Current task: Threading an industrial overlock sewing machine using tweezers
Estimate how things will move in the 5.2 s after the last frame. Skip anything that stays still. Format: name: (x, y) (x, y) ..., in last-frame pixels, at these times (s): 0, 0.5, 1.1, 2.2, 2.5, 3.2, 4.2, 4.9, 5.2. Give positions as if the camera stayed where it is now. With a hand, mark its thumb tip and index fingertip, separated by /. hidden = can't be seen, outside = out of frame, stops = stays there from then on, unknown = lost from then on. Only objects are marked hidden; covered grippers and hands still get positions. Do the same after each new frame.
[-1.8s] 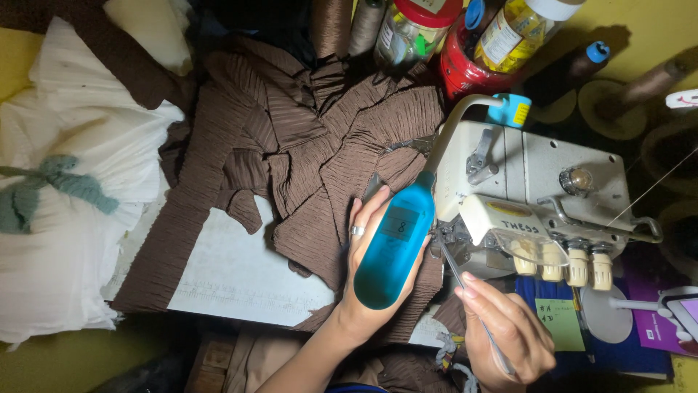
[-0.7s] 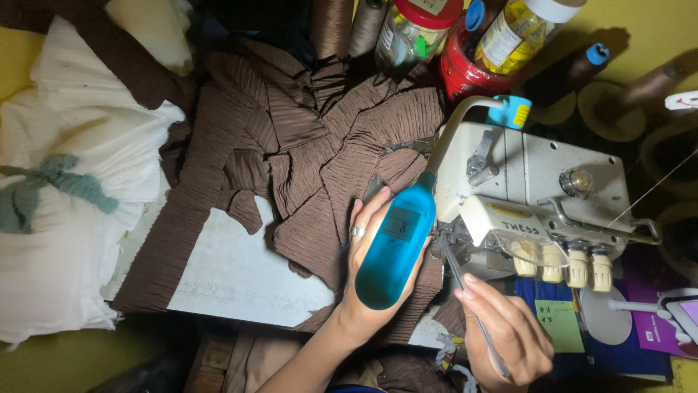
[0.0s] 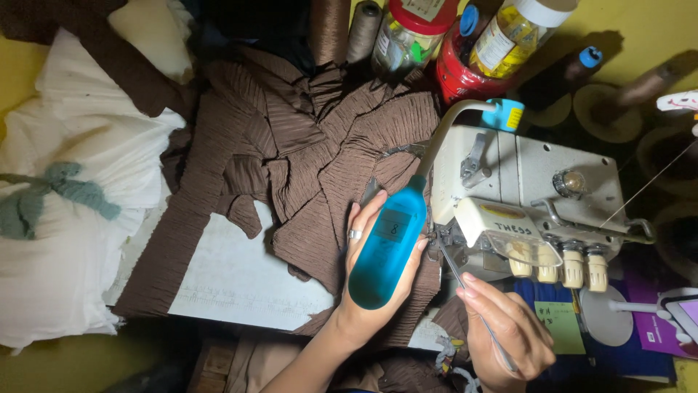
metal tweezers: (474, 302) (476, 299) (491, 293) (632, 309) hidden hidden hidden hidden (567, 363)
left hand: (421, 240)/(415, 218) (421, 240)/(423, 235) (447, 270)/(441, 270) (430, 237)/(421, 277) (431, 269)/(422, 268) (431, 256)/(453, 235) (451, 286)/(451, 266) (492, 364)/(478, 360) (468, 326)/(477, 311)
right hand: (458, 283)/(463, 290) (460, 280)/(465, 287) (477, 282)/(485, 291) (626, 289)/(627, 296) (592, 237)/(591, 248) (602, 204)/(604, 211) (672, 159)/(680, 165) unknown

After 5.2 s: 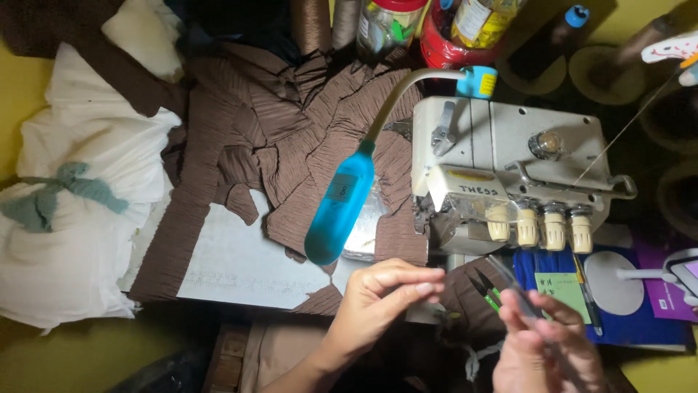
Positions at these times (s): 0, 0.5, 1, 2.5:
metal tweezers: (538, 322) (482, 324) (476, 327) (452, 313)
left hand: (431, 289)/(440, 274) (424, 280)/(432, 253) (426, 290)/(431, 250) (432, 291)/(441, 264)
right hand: (538, 334)/(539, 309) (486, 337)/(495, 331) (492, 357)/(503, 353) (461, 336)/(471, 342)

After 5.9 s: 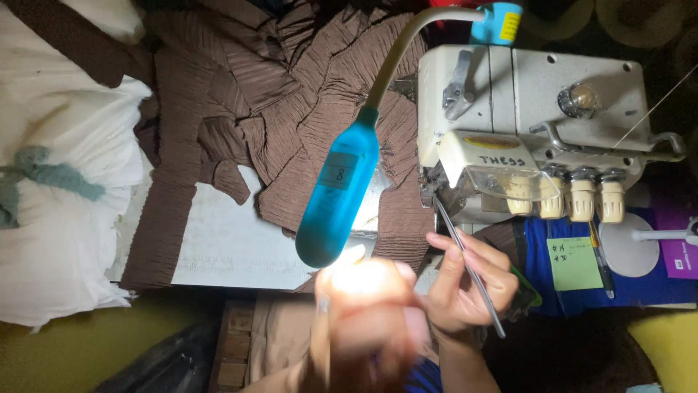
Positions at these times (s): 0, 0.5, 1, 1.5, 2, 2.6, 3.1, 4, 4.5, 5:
metal tweezers: (469, 265) (478, 304) (472, 307) (501, 302) (457, 257) (456, 249) stops
right hand: (456, 249)/(471, 259) (460, 289)/(482, 302) (461, 298)/(479, 310) (492, 299)/(514, 306) (448, 248)/(459, 257) (445, 232)/(453, 240) (446, 229)/(454, 240) stops

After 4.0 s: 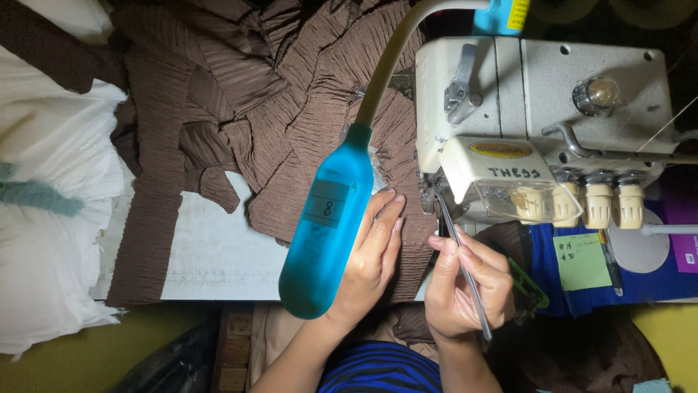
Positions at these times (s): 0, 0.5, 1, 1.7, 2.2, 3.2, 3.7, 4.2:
left hand: (401, 221)/(403, 201) (399, 221)/(403, 201) (399, 222)/(402, 201) (400, 222)/(402, 201) (400, 223)/(401, 201) (399, 225)/(400, 200) (396, 227)/(397, 202) (331, 208)/(373, 199)

